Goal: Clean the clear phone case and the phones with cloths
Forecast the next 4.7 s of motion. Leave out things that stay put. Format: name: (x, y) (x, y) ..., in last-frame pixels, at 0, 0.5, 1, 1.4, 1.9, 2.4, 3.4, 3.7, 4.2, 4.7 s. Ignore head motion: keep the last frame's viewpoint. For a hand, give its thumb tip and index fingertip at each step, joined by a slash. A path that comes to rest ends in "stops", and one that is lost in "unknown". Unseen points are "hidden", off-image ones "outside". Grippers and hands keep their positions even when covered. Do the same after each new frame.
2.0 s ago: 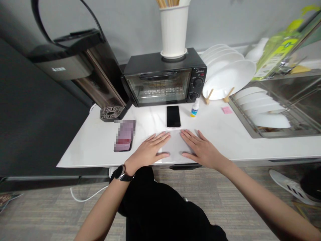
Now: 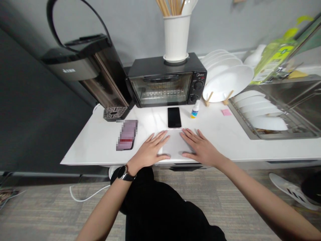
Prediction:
small white spray bottle: (195, 110) (195, 109) (192, 113) (193, 115) (193, 115) (191, 117) (196, 114) (195, 114) (198, 120) (190, 140)
left hand: (170, 159)/(170, 136) (189, 114)/(191, 99) (191, 111)/(192, 109) (192, 109)/(190, 111) (192, 109)/(190, 112) (190, 112)/(188, 114) (185, 118)/(188, 116) (187, 121)/(189, 115) (173, 131)/(175, 121) (175, 153)/(171, 127)
right hand: (182, 156)/(180, 133) (192, 108)/(191, 102) (187, 114)/(186, 113) (186, 113)/(187, 112) (185, 114)/(185, 115) (184, 116)/(186, 117) (190, 110)/(193, 108) (193, 108)/(192, 110) (197, 110)/(190, 107) (186, 143)/(177, 136)

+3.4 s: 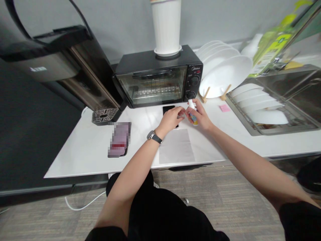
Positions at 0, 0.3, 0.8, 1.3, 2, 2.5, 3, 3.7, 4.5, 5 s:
small white spray bottle: (193, 112) (192, 112) (196, 118) (189, 142) (183, 138) (206, 109) (204, 103) stops
left hand: (182, 117)/(185, 114) (184, 119)/(185, 113) (170, 133)/(171, 121) (173, 156)/(167, 128) (174, 158)/(166, 128) (173, 155)/(166, 129) (162, 140)/(160, 127) (175, 116)/(162, 116) (163, 126)/(163, 113) (168, 124)/(168, 112)
right hand: (187, 108)/(190, 106) (190, 105)/(189, 108) (194, 107)/(186, 105) (185, 144)/(174, 137) (182, 139)/(175, 135) (199, 115)/(208, 93) (199, 120)/(195, 115) (184, 111)/(181, 99) (177, 110)/(173, 105) (182, 104)/(182, 113)

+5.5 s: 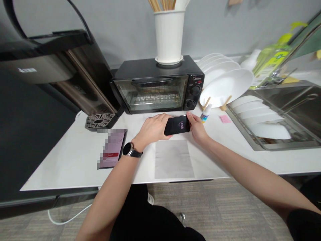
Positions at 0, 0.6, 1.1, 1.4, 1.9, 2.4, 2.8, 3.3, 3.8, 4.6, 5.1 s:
gray cleaning cloth: (174, 158) (174, 158) (174, 158) (174, 158) (174, 158) (174, 158) (174, 158) (174, 158) (174, 158) (174, 158) (185, 159)
black-screen smartphone: (177, 125) (178, 126) (174, 119) (176, 116) (174, 118) (173, 115) (166, 110) (160, 108) (171, 124) (167, 126) (167, 126)
clear phone case: (177, 126) (178, 127) (175, 120) (177, 117) (181, 116) (181, 118) (179, 118) (188, 120) (190, 122) (167, 127) (155, 156)
left hand: (171, 134)/(171, 120) (171, 133)/(171, 120) (169, 130)/(170, 108) (173, 127)/(170, 107) (178, 132)/(170, 108) (180, 127)/(174, 114) (173, 120)/(167, 106) (164, 117)/(161, 103) (172, 134)/(172, 117) (158, 135)/(157, 128) (143, 159)/(146, 151)
right hand: (187, 110)/(185, 120) (190, 110)/(187, 119) (189, 109)/(182, 116) (191, 109)/(185, 114) (190, 111)/(185, 116) (185, 114)/(186, 118) (184, 114)/(190, 117) (201, 105)/(203, 111) (200, 106)/(199, 112) (180, 118)/(182, 119) (192, 153)/(193, 154)

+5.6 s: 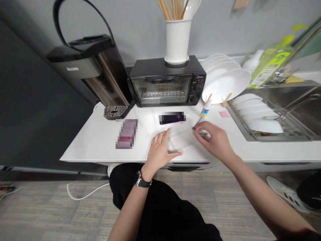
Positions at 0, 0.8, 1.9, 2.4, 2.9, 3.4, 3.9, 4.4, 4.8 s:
gray cleaning cloth: (203, 133) (181, 142) (197, 137) (192, 139) (171, 147) (188, 136) (180, 148) (179, 136) (185, 144)
right hand: (195, 134)/(195, 135) (171, 167)/(169, 146) (198, 135)/(194, 133) (196, 137)/(194, 138) (173, 148)/(171, 151) (190, 135)/(188, 137) (181, 148)/(180, 152) (181, 137)/(177, 139) (189, 143)/(184, 147)

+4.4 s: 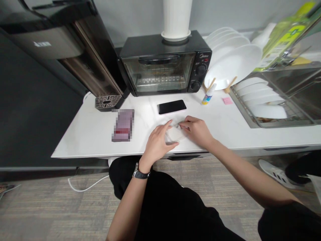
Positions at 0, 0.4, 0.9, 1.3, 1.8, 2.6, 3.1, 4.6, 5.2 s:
gray cleaning cloth: (180, 125) (187, 134) (167, 135) (194, 123) (169, 140) (169, 139) (191, 124) (188, 129) (173, 136)
clear phone case: (176, 131) (178, 130) (182, 128) (180, 130) (180, 128) (180, 128) (179, 130) (177, 131) (177, 128)
right hand: (181, 126)/(177, 129) (190, 133)/(185, 136) (172, 134)/(170, 138) (195, 127)/(191, 130) (173, 140)/(172, 143) (171, 140)/(171, 143) (193, 123)/(190, 124) (189, 129)/(186, 131) (176, 137)/(174, 139)

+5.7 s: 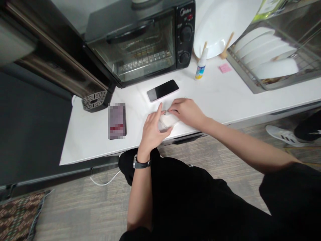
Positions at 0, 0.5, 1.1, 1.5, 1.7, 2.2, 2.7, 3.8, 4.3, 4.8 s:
gray cleaning cloth: (166, 112) (187, 104) (175, 119) (176, 105) (163, 120) (180, 105) (177, 116) (176, 107) (181, 114) (163, 126)
clear phone case: (170, 118) (174, 113) (173, 113) (172, 115) (176, 111) (172, 115) (170, 115) (170, 116) (172, 114) (174, 111)
right hand: (170, 111)/(168, 114) (188, 105)/(186, 108) (176, 119)/(175, 122) (179, 104)/(177, 107) (166, 120)/(164, 123) (183, 102)/(181, 106) (178, 117)/(177, 121) (178, 106)/(175, 108) (184, 113)/(182, 116) (167, 124)/(167, 127)

